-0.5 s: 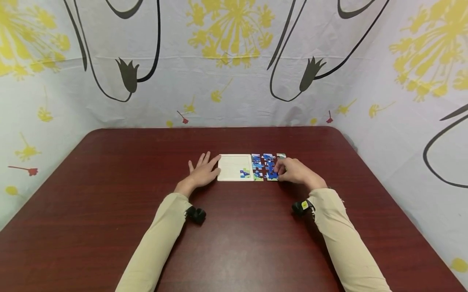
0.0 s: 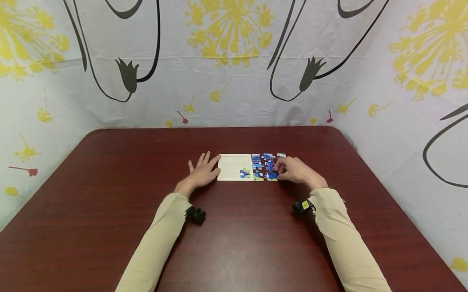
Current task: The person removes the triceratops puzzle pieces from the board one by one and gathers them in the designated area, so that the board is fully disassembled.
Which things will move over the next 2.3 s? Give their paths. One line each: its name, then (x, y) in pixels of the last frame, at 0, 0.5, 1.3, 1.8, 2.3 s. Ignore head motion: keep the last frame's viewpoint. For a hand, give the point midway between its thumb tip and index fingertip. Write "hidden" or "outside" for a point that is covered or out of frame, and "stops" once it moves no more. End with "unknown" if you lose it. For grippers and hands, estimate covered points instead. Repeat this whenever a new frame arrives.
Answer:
blue and green jigsaw piece: (245, 174) (245, 174) (244, 173) (244, 172) (285, 165)
right hand: (281, 174) (263, 170) (251, 173) (251, 173) (288, 167)

